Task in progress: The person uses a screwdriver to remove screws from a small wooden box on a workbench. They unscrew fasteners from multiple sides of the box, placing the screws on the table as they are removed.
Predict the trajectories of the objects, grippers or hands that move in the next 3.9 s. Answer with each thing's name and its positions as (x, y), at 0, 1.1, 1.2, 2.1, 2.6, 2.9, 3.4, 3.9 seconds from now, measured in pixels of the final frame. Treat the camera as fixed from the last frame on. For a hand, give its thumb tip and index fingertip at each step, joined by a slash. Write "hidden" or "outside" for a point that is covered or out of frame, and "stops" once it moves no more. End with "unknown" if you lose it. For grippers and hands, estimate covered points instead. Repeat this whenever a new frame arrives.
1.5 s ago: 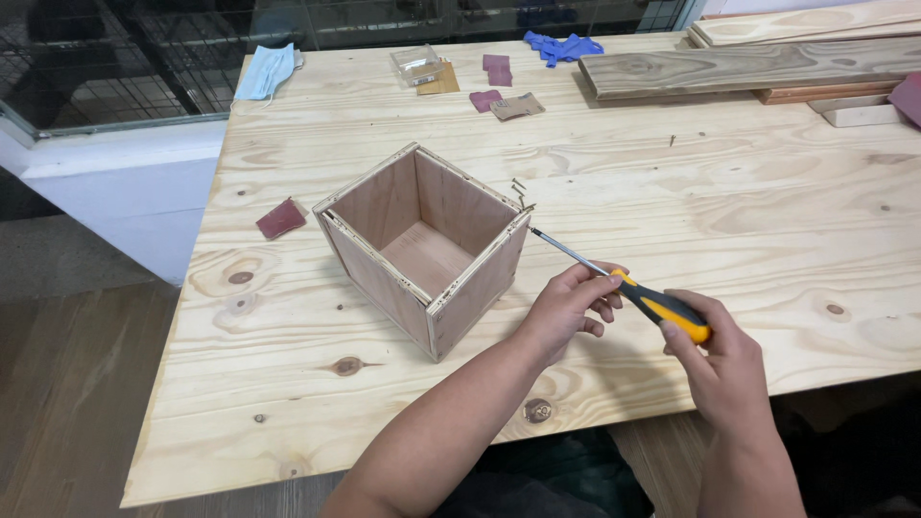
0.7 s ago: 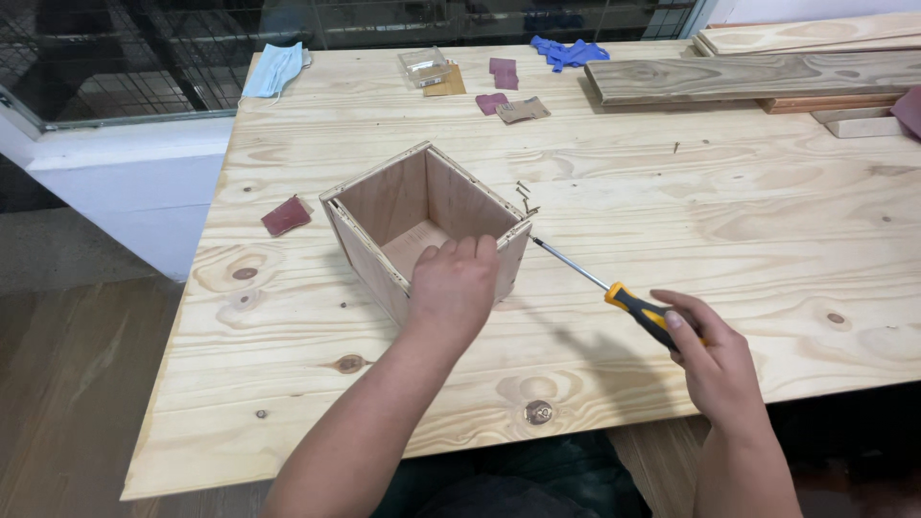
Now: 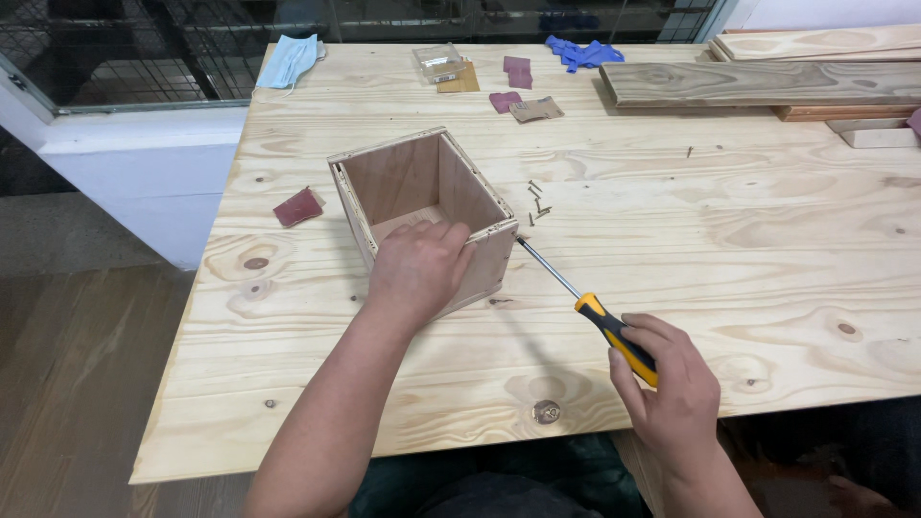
yellow and black screwdriver: (589, 305) (578, 311) (577, 309) (484, 325) (423, 276) stops
left hand: (469, 244)/(452, 252) (599, 311)/(604, 327) (604, 312)/(607, 327) (501, 317)/(506, 332) (443, 264)/(437, 285) stops
right hand: (615, 351)/(627, 330) (610, 373)/(619, 359) (613, 372)/(619, 365) (576, 281)/(556, 276) (526, 232)/(514, 243) (518, 253)/(530, 245) (524, 244)/(528, 247) (523, 252)/(522, 259)

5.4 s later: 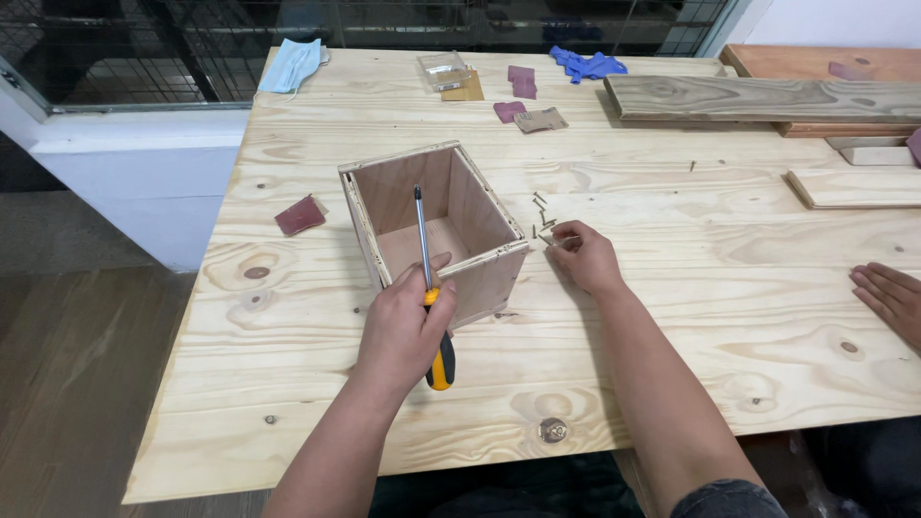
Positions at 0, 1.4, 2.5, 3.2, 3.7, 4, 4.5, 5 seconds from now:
yellow and black screwdriver: (432, 296) (571, 341) (570, 335) (567, 329) stops
left hand: (446, 283)/(448, 279) (455, 270)/(426, 278) (462, 273)/(447, 264) (575, 324)/(568, 342) (580, 324)/(570, 342) (583, 323)/(572, 337) stops
right hand: (551, 252)/(553, 231) (615, 370)/(572, 375) (585, 378)/(587, 359) (627, 368)/(596, 354) (614, 380)/(596, 355) (591, 398)/(606, 361) (614, 389)/(605, 354) (607, 385)/(600, 362)

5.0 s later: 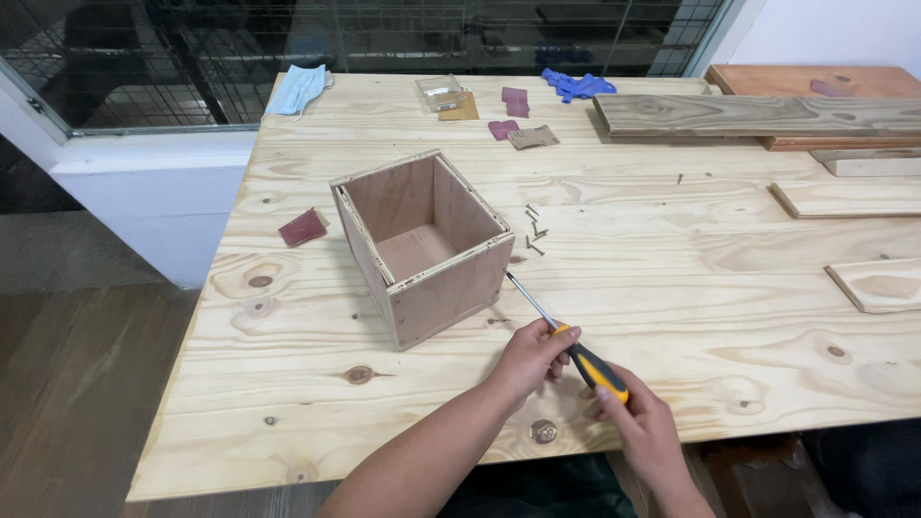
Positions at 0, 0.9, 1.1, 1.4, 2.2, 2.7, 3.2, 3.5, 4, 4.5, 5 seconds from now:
yellow and black screwdriver: (561, 334) (561, 334) (564, 332) (563, 332) (565, 331) (565, 329) (569, 326) (565, 324) (568, 320) (571, 335) (492, 341)
left hand: (577, 330)/(568, 342) (578, 329)/(570, 339) (578, 327)/(567, 341) (577, 329)/(570, 339) (577, 324)/(573, 332) (576, 325)/(574, 328) (579, 324)/(577, 328) (580, 323)/(577, 326) (581, 320)/(579, 324) (585, 334)/(582, 336) (507, 337)/(504, 350)
right hand: (599, 389)/(592, 368) (599, 400)/(599, 356) (596, 400)/(602, 358) (595, 397)/(603, 357) (594, 398)/(609, 354) (627, 370)/(594, 380) (611, 384)/(614, 358) (625, 372)/(599, 383) (610, 387)/(618, 355) (645, 386)/(616, 353) (510, 262)/(499, 275)

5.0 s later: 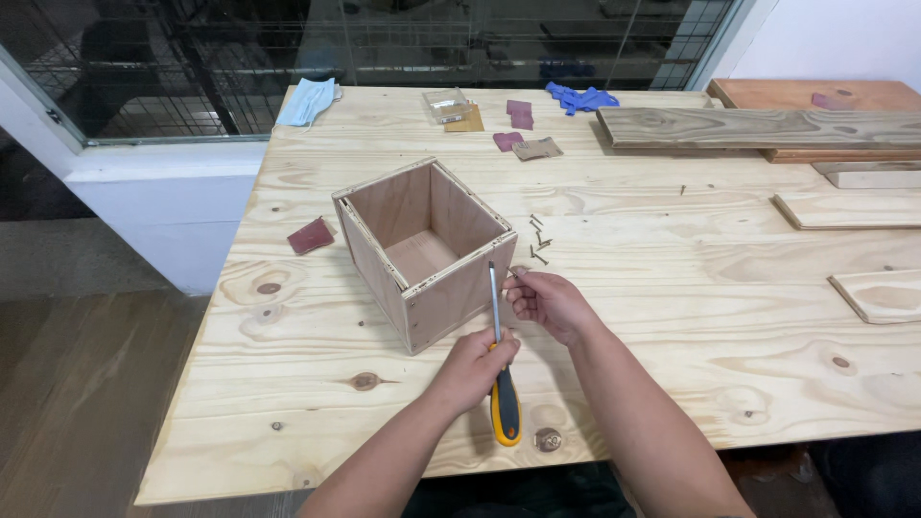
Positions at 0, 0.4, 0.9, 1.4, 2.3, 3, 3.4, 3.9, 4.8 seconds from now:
yellow and black screwdriver: (498, 347) (493, 346) (522, 364) (559, 357) (630, 337) (708, 247) (638, 241) (625, 239) (625, 223)
small open plywood box: (424, 253) (424, 253) (424, 253) (424, 253) (456, 278) (467, 257) stops
small brass screw: (512, 272) (517, 275) (532, 264) (533, 259) hidden hidden hidden hidden hidden
small brass screw: hidden hidden hidden hidden (536, 308) (536, 308) (551, 267) stops
left hand: (512, 344)/(509, 357) (508, 343)/(502, 357) (538, 362)/(529, 374) (572, 352)/(556, 368) (497, 235)/(456, 239) (478, 179)/(435, 205) (480, 180)/(440, 202) stops
right hand: (516, 269)/(504, 282) (524, 285)/(535, 288) (536, 269)/(544, 266) (571, 368)/(551, 358) (648, 368)/(642, 342) (830, 231)/(831, 184) (791, 230)/(704, 199) (741, 211)/(660, 199) (763, 181)/(679, 166)

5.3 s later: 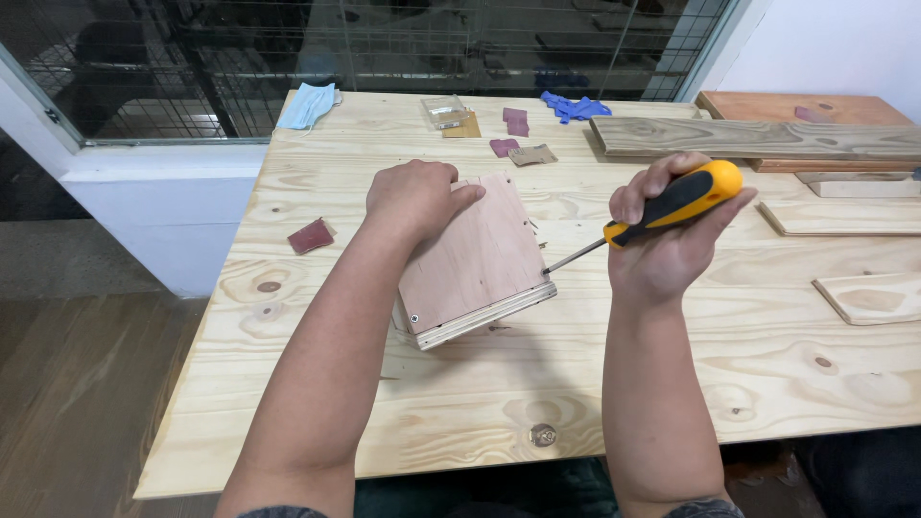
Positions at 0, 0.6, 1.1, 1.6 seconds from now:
yellow and black screwdriver: (622, 232) (620, 240) (622, 247) (645, 249)
left hand: (480, 184)/(444, 205) (472, 186)/(450, 183) (480, 185)/(446, 205) (479, 185)/(444, 203)
right hand: (753, 196)/(675, 171) (746, 206)/(667, 178) (762, 222)/(672, 178) (776, 234)/(704, 219)

